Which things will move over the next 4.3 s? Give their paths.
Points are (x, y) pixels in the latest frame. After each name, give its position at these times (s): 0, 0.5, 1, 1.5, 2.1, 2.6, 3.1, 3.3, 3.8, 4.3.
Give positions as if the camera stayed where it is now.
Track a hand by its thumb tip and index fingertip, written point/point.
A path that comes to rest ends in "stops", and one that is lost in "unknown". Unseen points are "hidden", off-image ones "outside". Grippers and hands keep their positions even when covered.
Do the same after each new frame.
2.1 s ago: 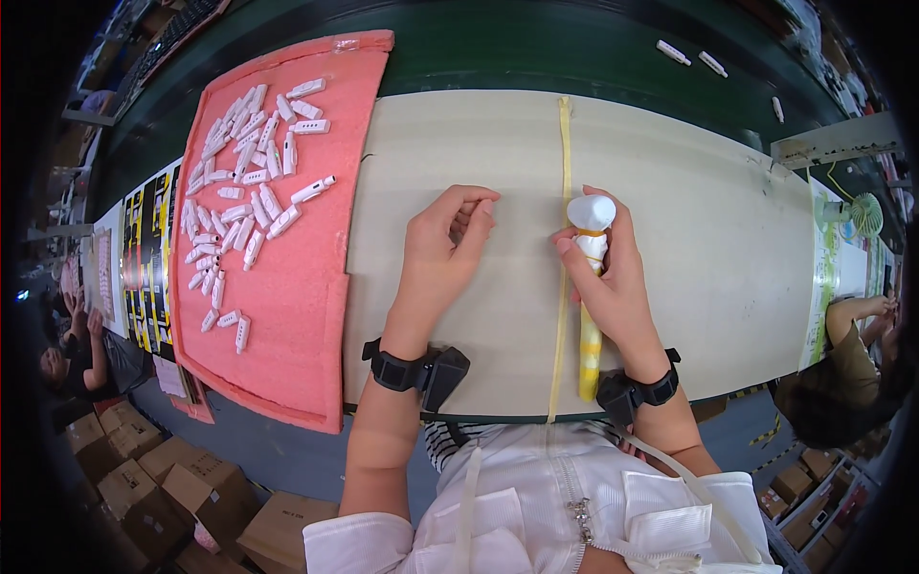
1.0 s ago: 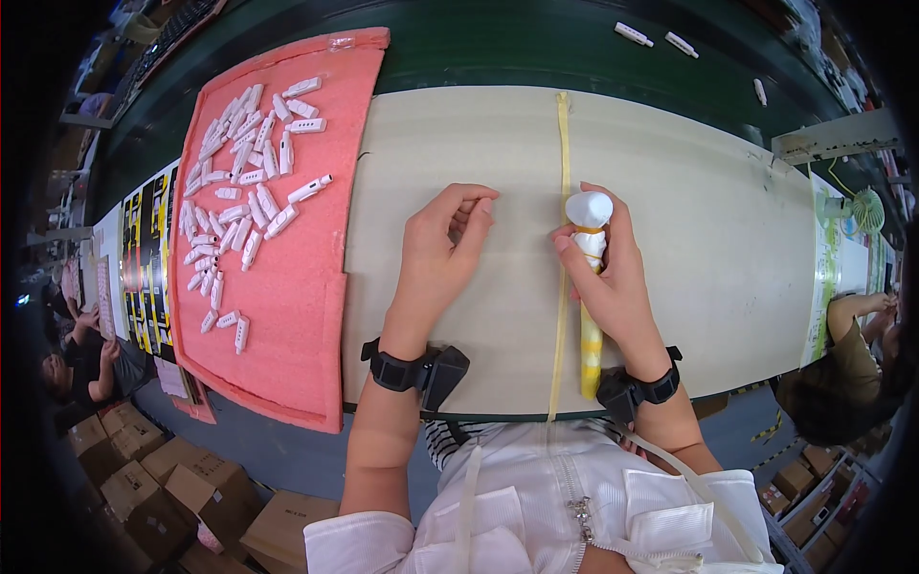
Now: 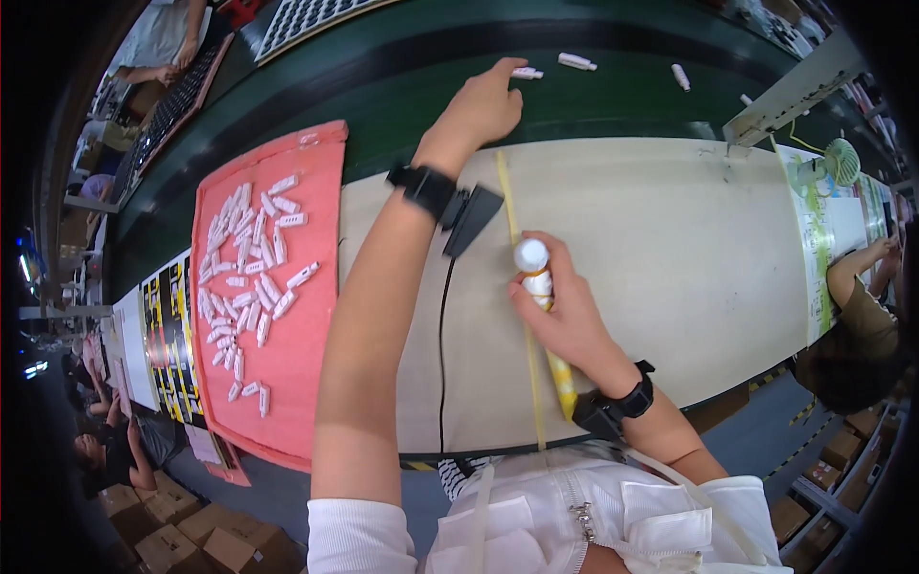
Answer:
white mallet with yellow taped handle: (547, 316) (551, 313) (542, 332) (534, 331) (552, 318) (552, 315) (546, 312) (541, 315) (542, 326) (545, 324)
small pale pink plastic device: (526, 73) (511, 102) (472, 283) (461, 297) (489, 284) (261, 252) hidden hidden hidden hidden
small pale pink plastic device: (577, 62) (577, 62) (577, 62) (577, 62) (577, 62) (577, 62) (450, 74) (462, 121) (498, 270) (496, 280)
left hand: (517, 94)/(518, 67) (499, 126)/(486, 110) (492, 293)/(486, 281) (496, 298)/(491, 287) (507, 293)/(510, 276) (285, 249)/(293, 233) (459, 74)/(448, 52) (454, 82)/(444, 66) (496, 285)/(490, 272) (502, 289)/(497, 276)
right hand: (516, 288)/(527, 237) (517, 289)/(528, 239) (515, 298)/(514, 261) (507, 294)/(510, 251) (516, 280)/(541, 229) (519, 275)/(539, 230) (515, 283)/(529, 236) (511, 284)/(523, 237) (518, 292)/(518, 250) (518, 281)/(521, 243)

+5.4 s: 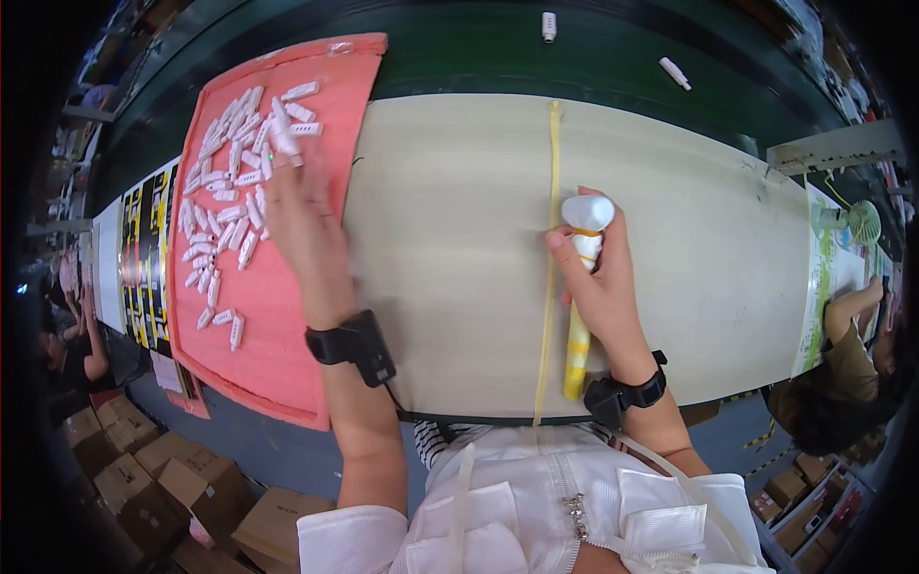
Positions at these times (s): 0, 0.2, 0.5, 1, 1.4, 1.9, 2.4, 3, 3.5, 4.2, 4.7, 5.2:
white mallet with yellow taped handle: (582, 284) (583, 281) (576, 281) (587, 286) (578, 296) (591, 283) (597, 284) (585, 282) (579, 280) (574, 303) (573, 299) (594, 289)
small pale pink plastic device: (284, 141) (277, 151) (268, 164) stops
small pale pink plastic device: (549, 26) (549, 26) (525, 17) (530, 189) (537, 230) (544, 225) (575, 229) (255, 168) (321, 187) stops
small pale pink plastic device: (675, 72) (675, 72) (675, 72) (675, 72) (675, 72) (675, 72) (675, 72) (675, 72) (543, 43) (535, 239) (532, 241) (571, 235)
left hand: (299, 151)/(311, 136) (335, 98)/(336, 85) (534, 37)/(540, 18) (521, 205)/(514, 185) (532, 243)/(530, 222) (537, 244)/(535, 221) (553, 245)/(556, 225) (278, 173)/(284, 159) (524, 39)/(540, 19) (532, 249)/(529, 229) (536, 249)/(535, 236) (550, 249)/(555, 235)
right hand: (556, 236)/(580, 196) (555, 235)/(577, 195) (551, 239)/(573, 195) (563, 240)/(575, 196) (564, 250)/(563, 206) (570, 233)/(582, 191) (573, 233)/(603, 190) (559, 240)/(589, 196) (556, 239)/(580, 194) (563, 256)/(558, 214) (562, 252)/(566, 206) (571, 237)/(603, 190)

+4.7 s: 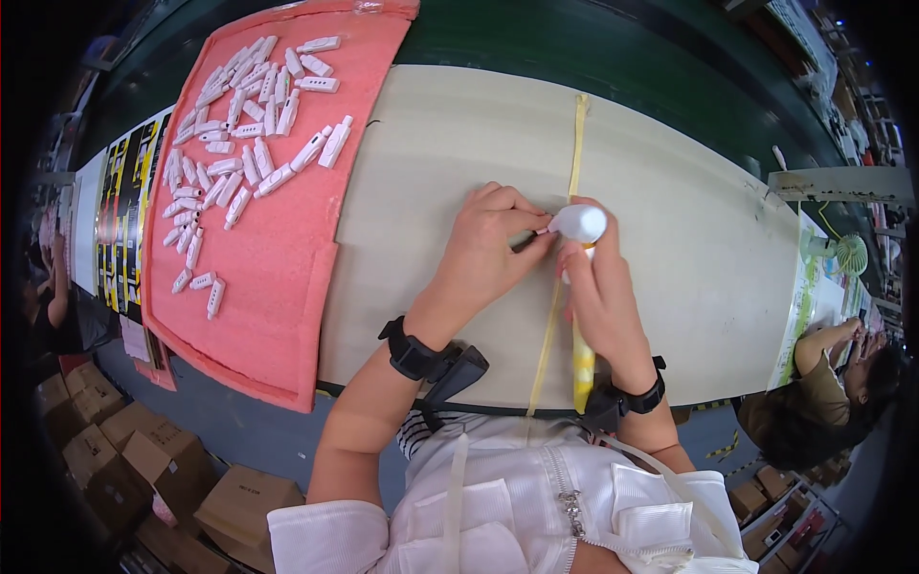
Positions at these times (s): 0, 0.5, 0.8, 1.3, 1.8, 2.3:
white mallet with yellow taped handle: (582, 291) (605, 283) (601, 285) (588, 283) stops
small pale pink plastic device: (335, 142) (335, 142) (335, 142) (335, 142) (301, 115) (298, 118)
small pale pink plastic device: (550, 228) (587, 227) (575, 232) hidden hidden hidden
small pale pink plastic device: (310, 149) (310, 149) (310, 149) (310, 149) (277, 128) (277, 127)
left hand: (546, 238)/(548, 224) (564, 239)/(570, 226) (561, 246)/(567, 231) (381, 138)/(390, 123) (302, 160)/(282, 133) (324, 160)/(297, 128)
right hand: (576, 243)/(583, 199) (590, 229)/(621, 188) (583, 230)/(613, 191) (567, 235)/(590, 195) stops

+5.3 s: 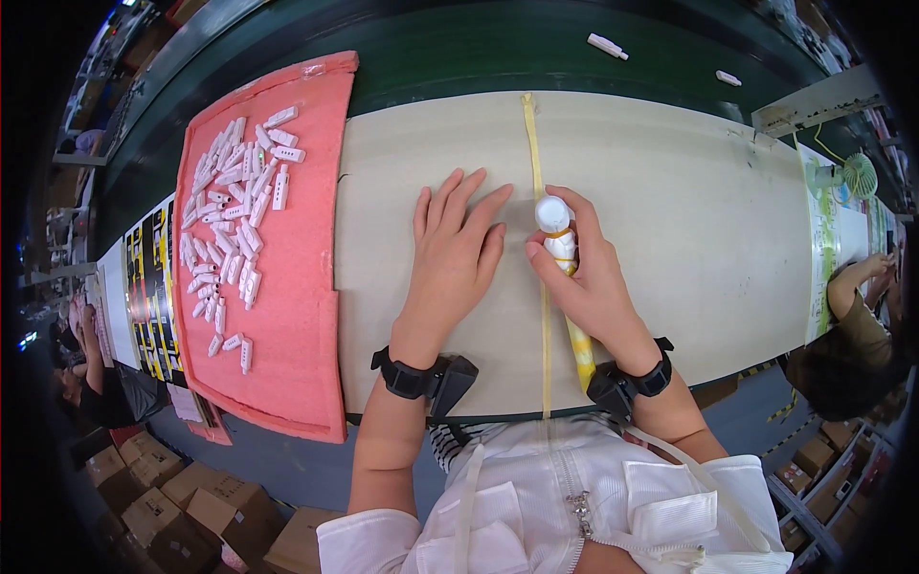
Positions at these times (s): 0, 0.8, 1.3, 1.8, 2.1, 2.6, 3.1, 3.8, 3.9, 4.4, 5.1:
white mallet with yellow taped handle: (569, 281) (570, 279) (573, 276) (570, 278) (577, 287) (571, 283) (592, 270) (581, 276) (579, 275) (576, 271) (569, 270)
small pale pink plastic device: (607, 46) (607, 46) (607, 46) (534, 40) (517, 212) (510, 228) (520, 229) (531, 236) (528, 232) (265, 280) (265, 280)
small pale pink plastic device: (728, 77) (728, 77) (728, 77) (728, 77) (728, 77) (728, 77) (728, 77) (728, 77) (728, 77) (728, 77) (561, 30)
right hand: (534, 249)/(547, 193) (539, 250)/(546, 192) (541, 247)/(550, 190) (540, 250)/(552, 193) (553, 248)/(554, 202) (547, 244)/(546, 200) (560, 223)/(575, 178) (547, 233)/(577, 179) (548, 231)/(575, 179) (546, 230)/(571, 182) (538, 233)/(557, 185)

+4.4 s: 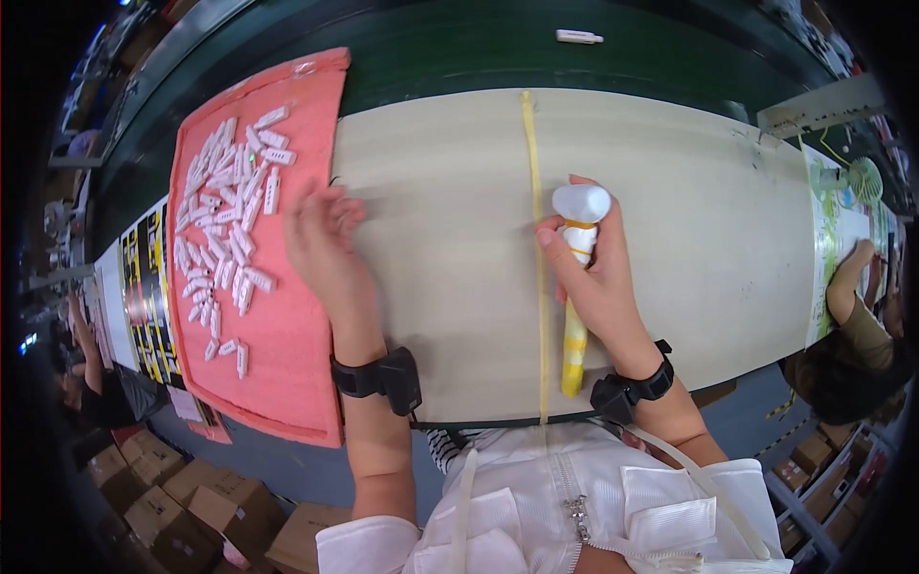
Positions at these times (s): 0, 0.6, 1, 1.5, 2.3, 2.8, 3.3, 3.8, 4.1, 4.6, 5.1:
white mallet with yellow taped handle: (577, 277) (570, 275) (575, 283) (563, 301) (586, 285) (588, 284) (585, 285) (584, 286) (585, 285) (574, 288) (572, 286)
small pale pink plastic device: (579, 36) (557, 26) (520, 197) (510, 241) (536, 243) (541, 246) (536, 247) (544, 242) (547, 240) (266, 221) (247, 261)
left hand: (305, 198)/(318, 179) (552, 38)/(543, 23) (501, 212)/(494, 194) (516, 248)/(513, 235) (534, 257)/(531, 236) (536, 256)/(539, 243) (540, 259)/(538, 243) (533, 253)/(539, 241) (539, 252)/(540, 242) (277, 225)/(287, 202) (346, 198)/(369, 173)
right hand: (547, 234)/(574, 184) (538, 237)/(559, 186) (552, 243)/(559, 192) (545, 259)/(541, 210) (557, 237)/(586, 181) (554, 238)/(585, 182) (552, 236)/(583, 181) (548, 242)/(578, 185) (550, 242)/(578, 183) (543, 250)/(564, 192) (541, 253)/(559, 191)

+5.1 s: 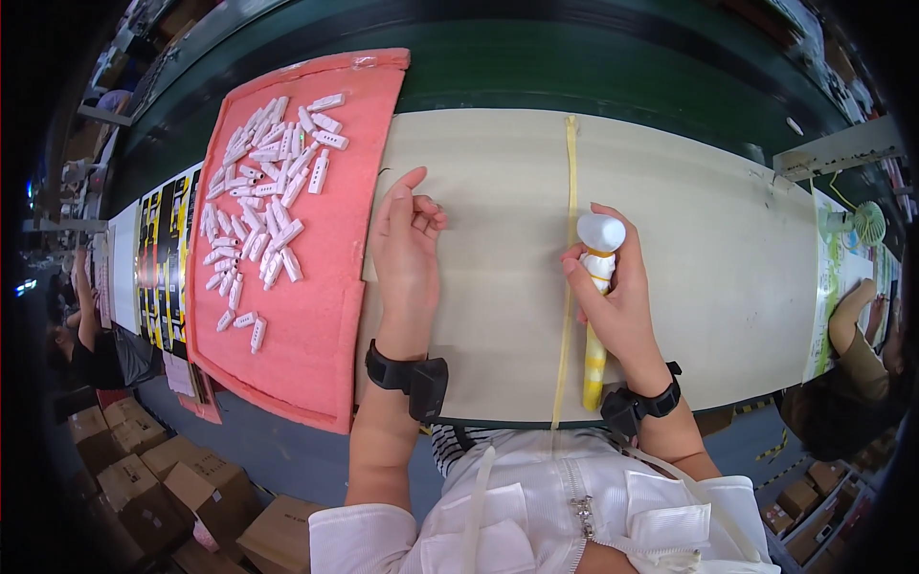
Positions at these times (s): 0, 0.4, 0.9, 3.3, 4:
left hand: (394, 190)/(417, 171) (448, 195)/(472, 190) (458, 197)/(483, 194) unknown

